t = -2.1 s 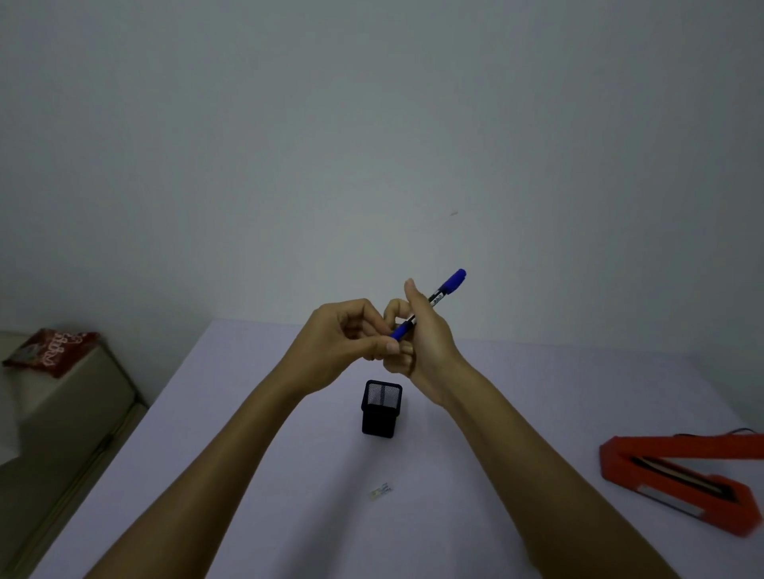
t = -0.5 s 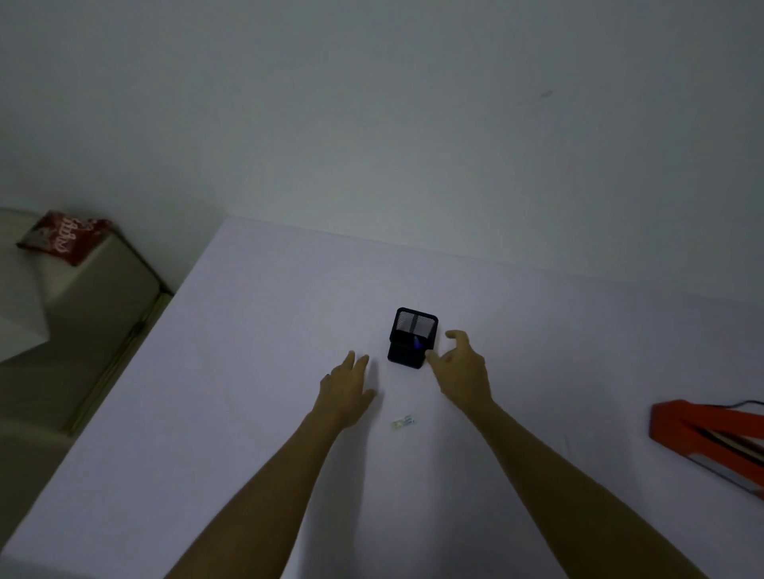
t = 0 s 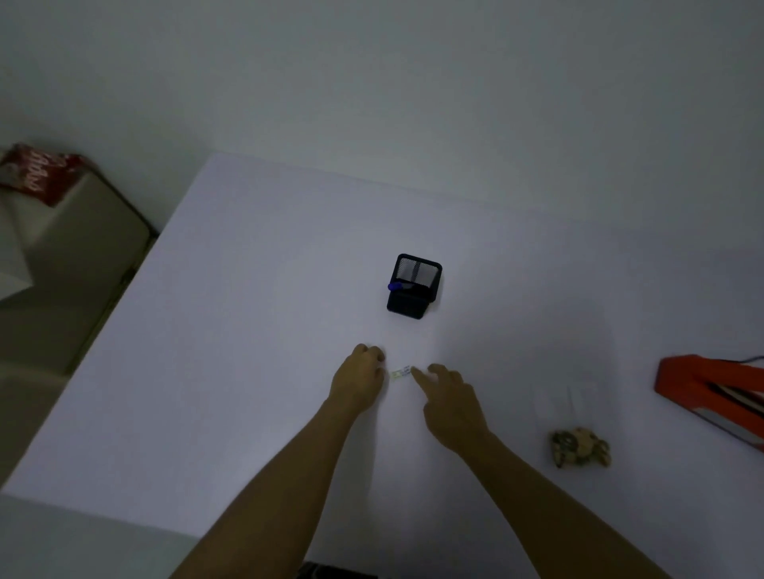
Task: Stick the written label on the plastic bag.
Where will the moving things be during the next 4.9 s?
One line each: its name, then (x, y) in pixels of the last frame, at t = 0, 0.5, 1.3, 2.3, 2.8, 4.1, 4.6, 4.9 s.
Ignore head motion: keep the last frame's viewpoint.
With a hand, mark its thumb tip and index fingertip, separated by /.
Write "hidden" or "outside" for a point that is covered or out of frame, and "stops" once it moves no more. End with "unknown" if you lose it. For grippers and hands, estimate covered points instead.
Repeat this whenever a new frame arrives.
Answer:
small white written label: (401, 372) (404, 371) (402, 280) (434, 206) (437, 226) (527, 311) (599, 323) (631, 364)
left hand: (376, 364)/(379, 357) (396, 369)/(396, 372) (405, 279)/(413, 273) (420, 203)/(427, 195) (422, 221)/(408, 173) (513, 314)/(517, 307) (596, 329)/(591, 321) (621, 364)/(617, 359)
right hand: (432, 398)/(416, 363) (426, 403)/(415, 365) (413, 279)/(404, 272) (452, 207)/(435, 184) (459, 209)/(440, 202) (539, 307)/(526, 298) (623, 341)/(594, 316) (651, 372)/(631, 353)

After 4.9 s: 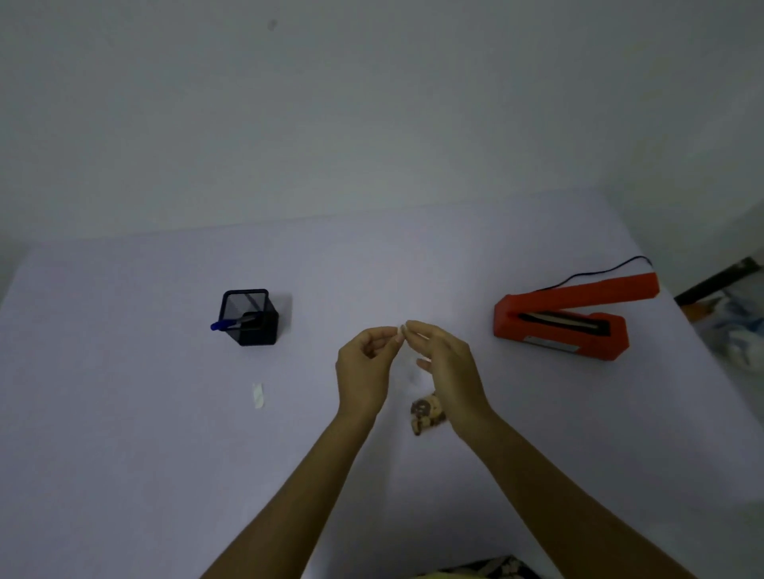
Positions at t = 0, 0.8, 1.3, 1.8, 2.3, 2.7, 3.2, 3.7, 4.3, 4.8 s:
small white written label: (402, 331) (427, 371) (424, 380) stops
left hand: (397, 334)/(398, 329) (413, 377)/(415, 378) (413, 383)/(414, 389) (416, 382)/(409, 381) (415, 381)/(405, 380) (415, 380)/(405, 380) (419, 377)/(402, 383) stops
right hand: (414, 332)/(403, 321) (438, 374)/(436, 377) (433, 380)/(440, 389) (440, 379)/(445, 374) (428, 369)/(445, 373) (433, 376)/(446, 376) (434, 375)/(445, 375) (433, 378)/(445, 373) (432, 375)/(447, 372) (437, 384)/(447, 373)

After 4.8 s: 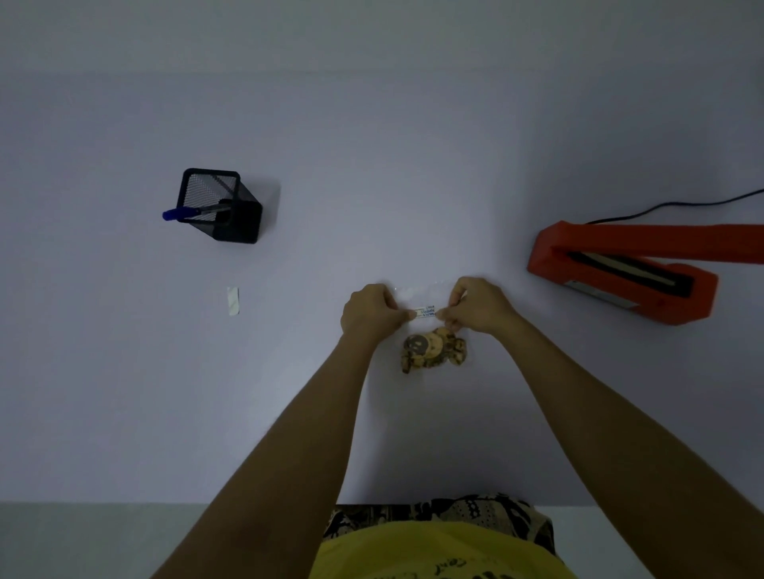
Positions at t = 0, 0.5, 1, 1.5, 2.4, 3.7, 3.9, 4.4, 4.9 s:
small white written label: (426, 312) (421, 312) (395, 226) (378, 159) stops
clear plastic bag of brown pieces: (431, 330) (427, 331) (397, 244) (378, 173) stops
red heat sealer: (630, 269) (630, 269) (630, 269) (630, 269) (630, 269) (629, 267) (625, 256) (596, 189) (578, 150)
left hand: (414, 311)/(393, 312) (392, 336)/(390, 319) (364, 251)/(364, 232) (346, 176)/(347, 159) (400, 311)/(396, 231) (603, 305)/(622, 232) (594, 302)/(616, 229) (580, 238)/(577, 162) (561, 195)/(558, 119)
right hand: (439, 318)/(454, 309) (452, 325)/(452, 317) (405, 270)/(422, 239) (383, 195)/(405, 168) (406, 340)/(439, 266) (679, 385)/(720, 295) (681, 376)/(711, 284) (663, 254)/(704, 186) (643, 212)/(679, 145)

